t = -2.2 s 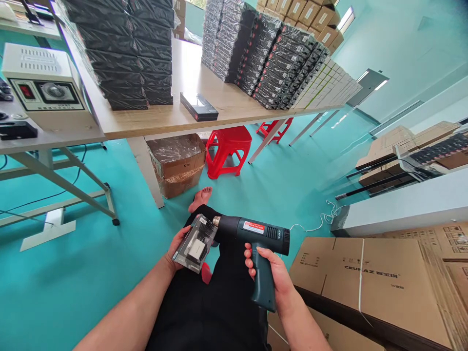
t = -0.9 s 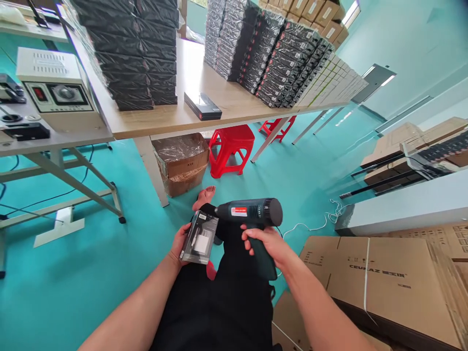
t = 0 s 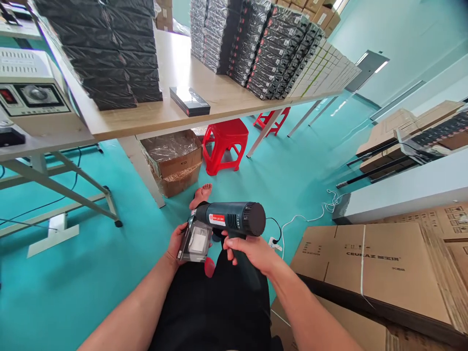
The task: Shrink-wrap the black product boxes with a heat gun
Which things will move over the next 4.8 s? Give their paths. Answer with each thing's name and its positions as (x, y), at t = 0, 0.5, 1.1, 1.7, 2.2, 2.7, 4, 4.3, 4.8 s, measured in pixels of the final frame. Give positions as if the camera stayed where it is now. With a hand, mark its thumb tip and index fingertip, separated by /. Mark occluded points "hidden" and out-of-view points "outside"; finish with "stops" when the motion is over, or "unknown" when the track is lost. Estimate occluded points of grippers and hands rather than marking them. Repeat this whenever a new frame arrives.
dark teal heat gun: (234, 222) (243, 233) (239, 239) (246, 234) (257, 233) (264, 247) (264, 240) (258, 232) (267, 232)
black product box in clear film: (196, 241) (193, 234) (187, 228) (192, 230) (190, 229) (188, 226) (198, 234) (200, 236) (205, 223)
left hand: (189, 224)/(201, 227) (187, 223)/(198, 223) (177, 220)/(187, 224) (181, 220)/(191, 226) (179, 222)/(191, 223) (182, 231)/(186, 220) (189, 232)/(193, 227) (191, 233)/(194, 230) (195, 232)/(197, 222)
right hand: (229, 245)/(222, 241) (243, 252)/(237, 249) (235, 256)/(228, 251) (244, 252)/(239, 249) (250, 248)/(244, 245) (263, 262)/(252, 258) (262, 255)/(251, 249) (258, 247)/(247, 243) (267, 247)/(257, 242)

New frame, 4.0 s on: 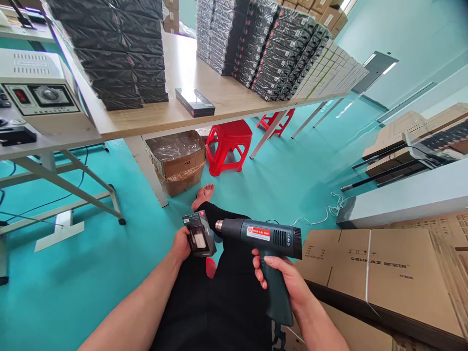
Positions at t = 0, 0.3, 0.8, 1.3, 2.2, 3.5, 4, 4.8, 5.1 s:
dark teal heat gun: (266, 242) (260, 234) (270, 234) (267, 241) (245, 267) (277, 239) (267, 241) (263, 233) (265, 236)
black product box in clear film: (200, 234) (201, 236) (207, 224) (210, 228) hidden (210, 225) stops
right hand: (264, 257)/(253, 251) (260, 249)/(249, 245) (269, 249)/(259, 244) (265, 256)/(257, 252) (250, 293)/(246, 294) (278, 255)/(267, 252) (266, 256)/(257, 252) (254, 252)/(248, 248) (258, 254)/(251, 251)

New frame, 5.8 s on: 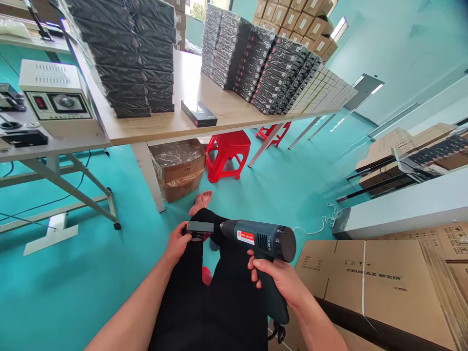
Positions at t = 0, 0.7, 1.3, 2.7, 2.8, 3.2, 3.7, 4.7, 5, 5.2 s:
dark teal heat gun: (260, 242) (244, 245) (248, 276) (235, 251) (227, 250) (222, 247) (242, 244) (240, 238) (219, 243) (245, 240)
black product box in clear film: (200, 229) (192, 245) (179, 241) (181, 235) (175, 234) (175, 233) (183, 234) (183, 235) (173, 234) (179, 234)
left hand: (191, 236)/(194, 229) (184, 234)/(187, 230) (177, 223)/(191, 222) (167, 226)/(175, 229) (166, 226)/(175, 230) (169, 225)/(177, 229) (168, 227)/(179, 230) (170, 227)/(182, 230) (169, 226)/(178, 229) (165, 228)/(178, 229)
right hand: (255, 260)/(247, 256) (246, 270)/(236, 265) (257, 302)/(244, 294) (234, 271)/(226, 267) (229, 268)/(221, 263) (223, 265)/(217, 260) (240, 261)/(233, 257) (237, 254)/(233, 252) (218, 264)/(213, 259) (240, 253)/(234, 250)

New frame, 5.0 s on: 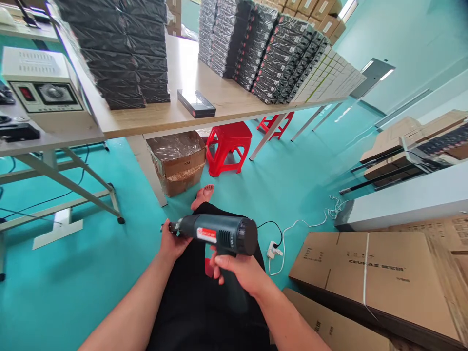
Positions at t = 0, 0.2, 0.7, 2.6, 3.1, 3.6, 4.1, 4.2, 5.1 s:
dark teal heat gun: (221, 238) (248, 234) (243, 236) (229, 224) (236, 226) (229, 240) (249, 245) (249, 244) (251, 231)
black product box in clear film: (176, 228) (182, 228) (185, 229) (185, 242) (191, 243) (179, 231) (182, 230) (182, 229) (194, 223)
left hand: (172, 221)/(181, 224) (168, 222)/(181, 223) (171, 222)/(182, 224) (179, 221)/(190, 219) (186, 222)/(197, 223) (173, 223)/(182, 221) (170, 224)/(181, 220) (171, 225)/(179, 219) (187, 230)/(189, 220)
right hand: (220, 258)/(215, 253) (243, 247)/(236, 244) (238, 251)/(232, 248) (230, 243)/(221, 239) (239, 243)/(232, 239) (229, 260)/(223, 257) (248, 262)/(241, 259) (248, 261)/(240, 257) (248, 245)/(242, 241)

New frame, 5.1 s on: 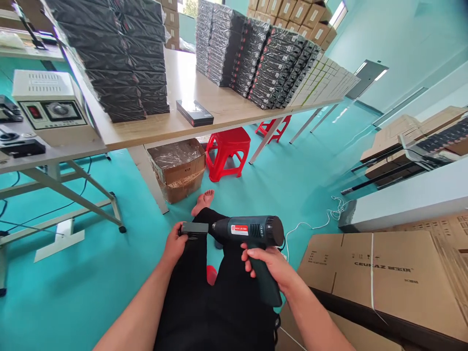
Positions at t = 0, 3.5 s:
black product box in clear film: (195, 229) (193, 103)
left hand: (187, 237)/(189, 226) (136, 230)/(131, 204)

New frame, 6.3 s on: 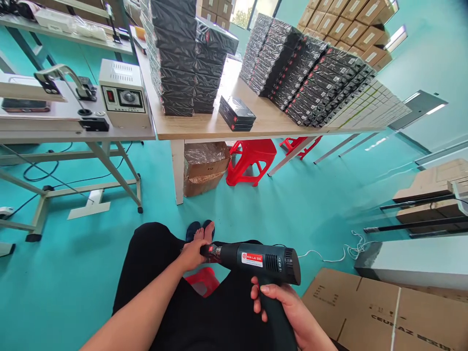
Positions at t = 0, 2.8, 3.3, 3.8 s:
dark teal heat gun: (260, 265) (255, 270) (251, 262) (239, 242)
black product box in clear film: (211, 253) hidden (202, 242) (201, 241)
right hand: (263, 285)/(253, 281) (255, 292)/(247, 287) (256, 281)/(246, 277) (239, 260)/(233, 256)

